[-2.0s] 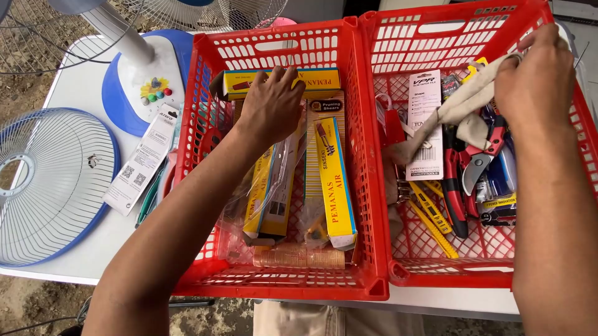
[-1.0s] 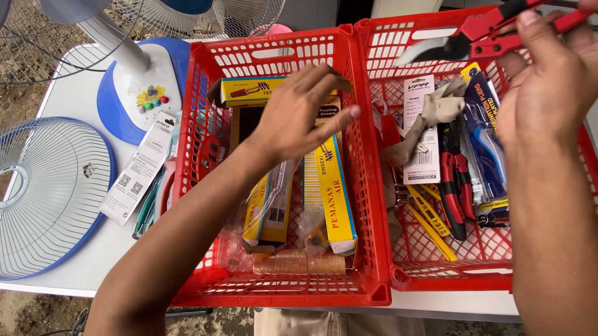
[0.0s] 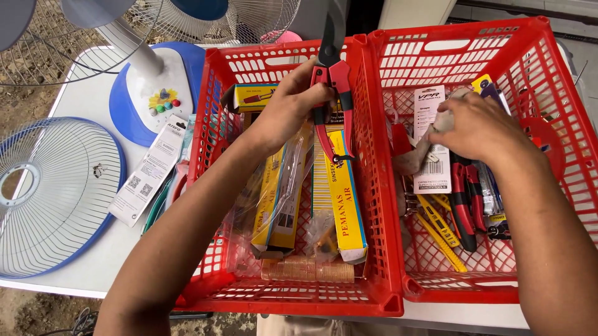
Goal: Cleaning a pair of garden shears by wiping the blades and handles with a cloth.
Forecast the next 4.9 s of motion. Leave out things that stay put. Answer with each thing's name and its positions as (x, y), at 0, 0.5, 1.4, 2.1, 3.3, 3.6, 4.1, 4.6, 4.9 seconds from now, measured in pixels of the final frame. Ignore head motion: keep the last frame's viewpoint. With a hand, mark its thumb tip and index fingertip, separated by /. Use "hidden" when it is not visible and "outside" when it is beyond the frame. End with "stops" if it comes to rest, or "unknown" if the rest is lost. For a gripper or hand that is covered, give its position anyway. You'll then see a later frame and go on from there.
red and black pruning shears: (330, 75) (350, 83) (356, 73) (326, 89) (326, 85) (324, 83) (297, 74) (309, 66) (352, 68)
beige cloth: (435, 133) (439, 129) (401, 177) (394, 190) (375, 187) (368, 188) (362, 191) (379, 151) (415, 140)
left hand: (333, 89)/(343, 79) (353, 107)/(342, 103) (364, 123)/(369, 111) (336, 87)/(356, 124) (351, 107)/(360, 117) (346, 105)/(358, 113) (322, 87)/(327, 98) (328, 112)/(354, 72) (352, 116)/(374, 104)
right hand: (428, 138)/(442, 105) (450, 100)/(452, 105) (380, 166)/(373, 150) (380, 178)/(355, 158) (351, 169)/(349, 161) (352, 170)/(352, 164) (337, 175)/(346, 167) (374, 134)/(391, 100) (428, 86)/(436, 77)

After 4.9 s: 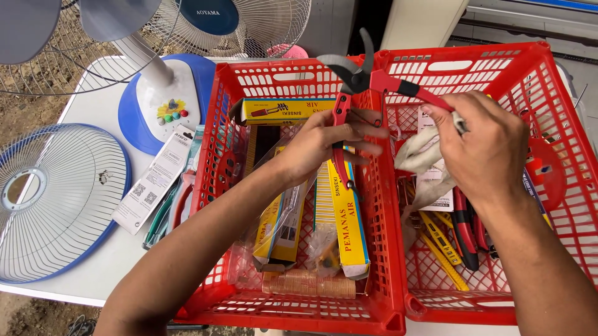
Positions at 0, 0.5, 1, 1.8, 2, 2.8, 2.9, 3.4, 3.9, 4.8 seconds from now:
red and black pruning shears: (360, 86) (349, 83) (366, 106) (367, 111) (358, 100) (365, 101) (364, 100) (375, 105) (348, 71) (347, 67)
beige cloth: (422, 161) (424, 171) (448, 102) (448, 155) (461, 181) (438, 183) stops
white toothbrush: hidden hidden hidden hidden hidden (470, 94) (477, 63) (420, 119) (405, 118) (395, 110)
left hand: (359, 133)/(380, 122) (339, 85)/(326, 116) (357, 107)/(334, 131) (357, 113)/(335, 137) (347, 100)/(323, 125) (345, 112)/(330, 129) (346, 110)/(333, 128) (355, 117)/(343, 136) (337, 99)/(347, 118) (334, 95)/(343, 113)
right hand: (433, 105)/(441, 97) (407, 124)/(424, 111) (460, 91)/(492, 89) (499, 116)/(491, 112) (507, 176)/(525, 167) (499, 114)/(486, 101) (484, 78)/(488, 89) (441, 130)/(445, 118) (420, 137)/(435, 143) (415, 133)/(417, 106)

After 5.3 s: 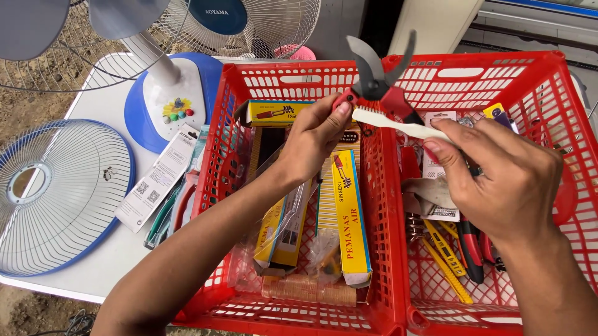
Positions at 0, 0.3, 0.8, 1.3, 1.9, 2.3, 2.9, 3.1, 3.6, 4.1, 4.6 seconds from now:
red and black pruning shears: (373, 91) (386, 117) (382, 128) (380, 150) (356, 101) (356, 103) (339, 86) (370, 104) (399, 135) (387, 152) (357, 106)
white toothbrush: (409, 129) (423, 134) (456, 105) (460, 98) (458, 101) (435, 107) (520, 78) (469, 96) (439, 102) (418, 121) (424, 127)
left hand: (350, 107)/(342, 125) (360, 122)/(341, 142) (359, 126)/(328, 142) (359, 143)/(333, 158) (354, 110)/(320, 124) (355, 113)/(314, 128) (335, 91)/(294, 112) (350, 122)/(325, 108) (369, 147)/(362, 125) (376, 191)/(381, 96) (353, 131)/(344, 59)
right hand: (430, 141)/(439, 121) (447, 135)/(453, 129) (475, 115)/(480, 109) (477, 110)/(486, 107) (473, 116)/(476, 119) (454, 124)/(459, 120) (532, 99)/(527, 116) (487, 117)/(482, 126) (433, 143)/(429, 145) (418, 150)/(414, 156) (447, 141)/(451, 121)

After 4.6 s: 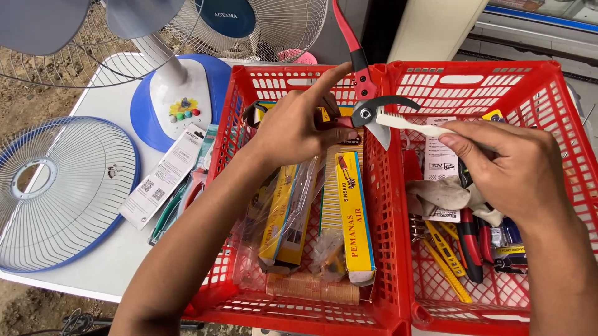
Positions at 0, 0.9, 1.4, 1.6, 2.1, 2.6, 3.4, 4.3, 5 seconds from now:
red and black pruning shears: (363, 108) (365, 121) (364, 121) (361, 115) (356, 99) (358, 107) (363, 108) stops
white toothbrush: (426, 130) (416, 145) (418, 148) (424, 140) (415, 149) (415, 148) (422, 136) (419, 135) (411, 147)
left hand: (358, 133)/(351, 63) (335, 136)/(359, 77) (349, 142)/(357, 75) (350, 140)/(351, 69) (349, 127)/(337, 54) (353, 133)/(344, 62) (356, 135)/(346, 61) (350, 130)/(342, 60) (351, 131)/(344, 65)
right hand: (447, 144)/(452, 125) (443, 157)/(444, 141) (444, 162)/(444, 149) (451, 145)/(452, 137) (441, 153)/(441, 143) (445, 155)/(444, 144) (449, 142)/(451, 134) (443, 143)/(444, 133) (431, 152)/(434, 144)

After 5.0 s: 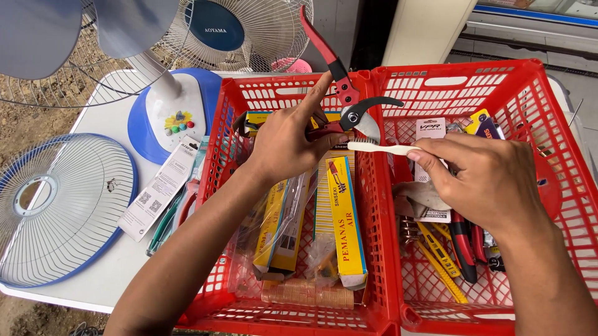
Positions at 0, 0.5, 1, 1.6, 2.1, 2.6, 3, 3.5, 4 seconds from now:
red and black pruning shears: (349, 111) (349, 117) (349, 124) (365, 140) (363, 136) (359, 130) (350, 116) (355, 109) (354, 102)
white toothbrush: (396, 149) (400, 148) (406, 152) (396, 142) (393, 143) (419, 132) (444, 112) (403, 124) (439, 94)
left hand: (338, 136)/(327, 74) (342, 142)/(333, 76) (338, 143)/(337, 81) (350, 158)/(359, 96) (350, 159)/(353, 92) (349, 154)/(346, 84) (349, 145)/(332, 74) (355, 140)/(328, 71) (348, 135)/(322, 68)
right hand: (416, 154)/(418, 146) (428, 153)/(425, 142) (428, 155)/(432, 148) (416, 150)/(423, 139) (417, 147)/(423, 138) (441, 132)/(450, 128) (463, 118)/(470, 108) (420, 137)/(421, 132) (453, 117)/(455, 123)

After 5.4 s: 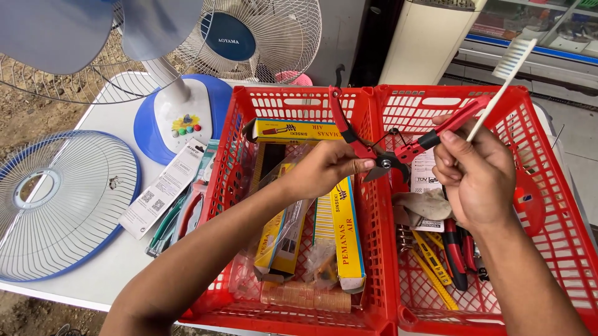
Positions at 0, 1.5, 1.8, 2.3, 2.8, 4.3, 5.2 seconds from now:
red and black pruning shears: (384, 157) (357, 123) (345, 110) (330, 103) (338, 127) (359, 161) (353, 105)
beige cloth: (424, 205) (424, 205) (424, 205) (424, 205) (424, 205) (405, 167) (376, 193)
white toothbrush: (495, 98) (390, 139) (397, 136) (456, 127) (436, 159) hidden hidden
left hand: (371, 165)/(341, 176) (346, 123)/(334, 139) (332, 113)/(311, 129) (319, 102)/(321, 110) (330, 117)/(339, 115) (346, 161)/(360, 146) (350, 111)/(356, 104)
right hand: (447, 137)/(434, 124) (413, 155)/(412, 143) (422, 153)/(422, 140) (461, 139)/(475, 134) (451, 171)/(443, 159) (406, 152)/(404, 137) (373, 194)/(366, 183)

